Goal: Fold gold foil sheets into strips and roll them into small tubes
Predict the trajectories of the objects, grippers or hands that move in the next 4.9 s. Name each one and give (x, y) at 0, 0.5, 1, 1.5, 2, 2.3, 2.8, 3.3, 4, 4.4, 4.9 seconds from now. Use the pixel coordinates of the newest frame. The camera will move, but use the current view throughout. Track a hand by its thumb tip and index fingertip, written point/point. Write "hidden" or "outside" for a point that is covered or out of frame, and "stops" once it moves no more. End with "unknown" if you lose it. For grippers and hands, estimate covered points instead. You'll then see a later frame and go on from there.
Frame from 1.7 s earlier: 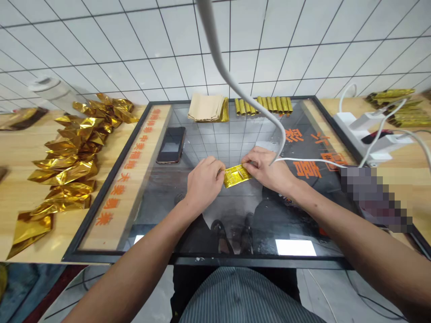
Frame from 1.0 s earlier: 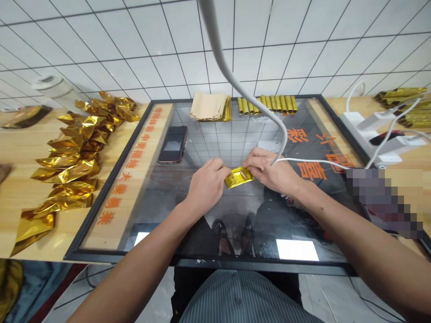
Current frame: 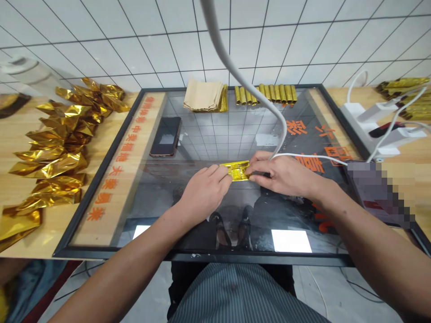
left hand: (228, 183)/(225, 185) (227, 178)/(225, 183) (224, 174)/(224, 181) (221, 173)/(222, 181) (225, 178)/(226, 180) (229, 180)/(228, 185) (231, 178)/(229, 184) (229, 176)/(229, 182) (227, 174)/(227, 181) (222, 177)/(223, 181) (223, 176)/(225, 180)
right hand: (252, 178)/(245, 177) (250, 178)/(246, 179) (249, 172)/(247, 177) (246, 169)/(246, 174) (248, 174)/(247, 177) (248, 178)/(245, 179) (248, 177)/(247, 179) (246, 174)/(246, 176) stops

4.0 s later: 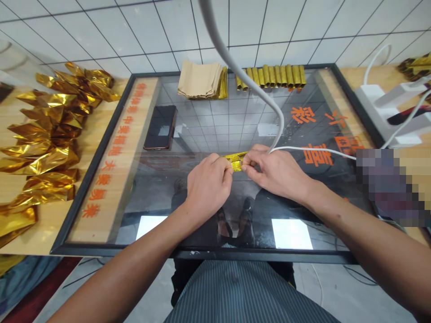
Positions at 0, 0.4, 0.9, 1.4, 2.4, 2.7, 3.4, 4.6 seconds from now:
left hand: (227, 168)/(227, 175) (221, 171)/(223, 176) (223, 170)/(224, 174) (227, 169)/(227, 174) (227, 172)/(225, 173) (223, 171)/(224, 174) (221, 166)/(222, 173) (219, 164)/(217, 172)

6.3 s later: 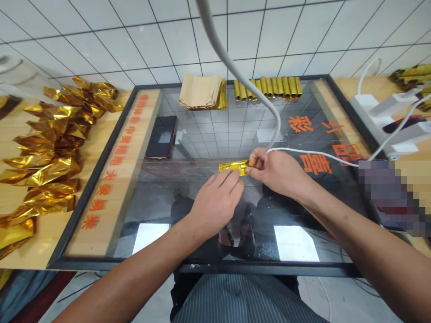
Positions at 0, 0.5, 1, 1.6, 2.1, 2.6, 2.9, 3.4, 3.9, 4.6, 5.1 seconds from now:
small gold foil sheet: (234, 169) (235, 168) (236, 167) (235, 168) (235, 169) (235, 169) (241, 169) (239, 168) (242, 168) (246, 171) (245, 177)
left hand: (239, 189)/(240, 184) (240, 196)/(244, 181) (238, 197)/(245, 181) (234, 198)/(241, 184) (231, 198)/(236, 188) (232, 200)/(241, 187) (229, 191)/(242, 180) (235, 181)/(241, 174) (236, 179)/(235, 176) (234, 179)/(236, 181) (231, 173)/(233, 178)
right hand: (250, 170)/(254, 170) (264, 176)/(248, 165) (258, 184)/(249, 174) (265, 184)/(255, 176) (267, 185)/(256, 177) (262, 182)/(256, 181) (268, 169)/(256, 164) (258, 172)/(249, 170) (256, 169)/(250, 165) (259, 166)/(247, 159) (257, 169)/(248, 170)

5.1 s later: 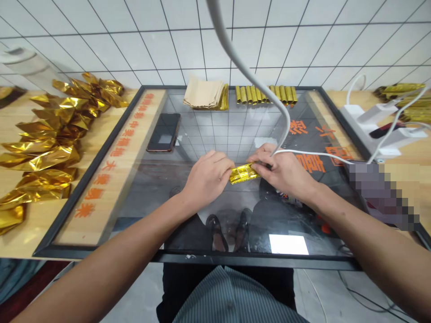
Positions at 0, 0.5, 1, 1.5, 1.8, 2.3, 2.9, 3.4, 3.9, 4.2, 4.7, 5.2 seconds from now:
left hand: (230, 168)/(232, 173) (232, 173)/(234, 180) (229, 173)/(235, 174) (227, 177)/(237, 181) (234, 179)/(235, 181) (235, 183)/(236, 186) (234, 181)/(237, 185) (233, 181)/(235, 186) (233, 182)/(235, 184) (237, 183)/(236, 186) (235, 179)/(235, 186) (232, 179)/(232, 185)
right hand: (255, 165)/(246, 166) (258, 170)/(243, 174) (254, 169)/(251, 173) (254, 169)/(252, 172) (258, 167)/(254, 171) (259, 184)/(255, 187) (257, 180)/(257, 185) (259, 183)/(259, 189) (255, 183)/(261, 186) (255, 183)/(259, 185) (254, 180)/(258, 184) (258, 177)/(263, 183)

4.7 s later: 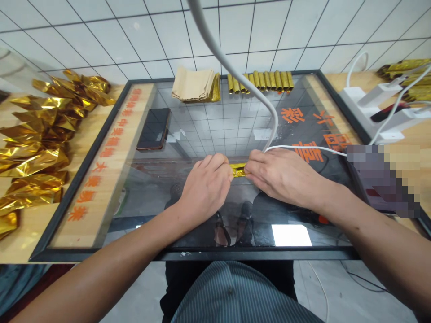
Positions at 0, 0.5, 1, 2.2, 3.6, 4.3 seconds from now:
left hand: (229, 174)/(229, 180) (226, 174)/(227, 180) (226, 173)/(221, 181) (240, 196)/(241, 194) (222, 194)/(236, 192) (227, 183)/(226, 189)
right hand: (249, 174)/(254, 177) (253, 170)/(259, 176) (260, 167)/(267, 175) (260, 169)/(263, 173) (267, 187)/(253, 174) (264, 179)/(258, 181)

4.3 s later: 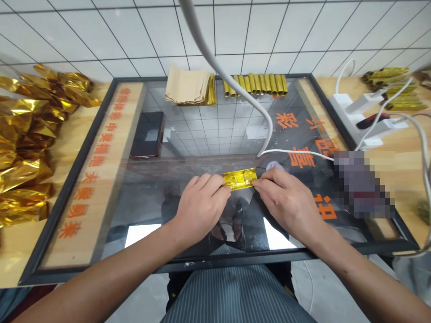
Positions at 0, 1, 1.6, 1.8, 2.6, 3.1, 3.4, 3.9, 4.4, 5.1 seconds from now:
left hand: (227, 192)/(225, 196) (227, 190)/(225, 196) (225, 189)/(224, 195) (224, 188)/(222, 194) (235, 191)/(232, 194) (233, 187)/(231, 193) (232, 184)/(231, 189) (227, 184)/(229, 186) (227, 183)/(229, 186) (225, 181)/(225, 187)
right hand: (261, 186)/(255, 187) (259, 190)/(255, 189) (256, 186)/(256, 189) (256, 184)/(256, 188) (256, 184)/(257, 187) (256, 188)/(253, 186) (254, 187)/(250, 185) (254, 182)/(250, 185) (256, 184)/(250, 183) (256, 178)/(255, 184)

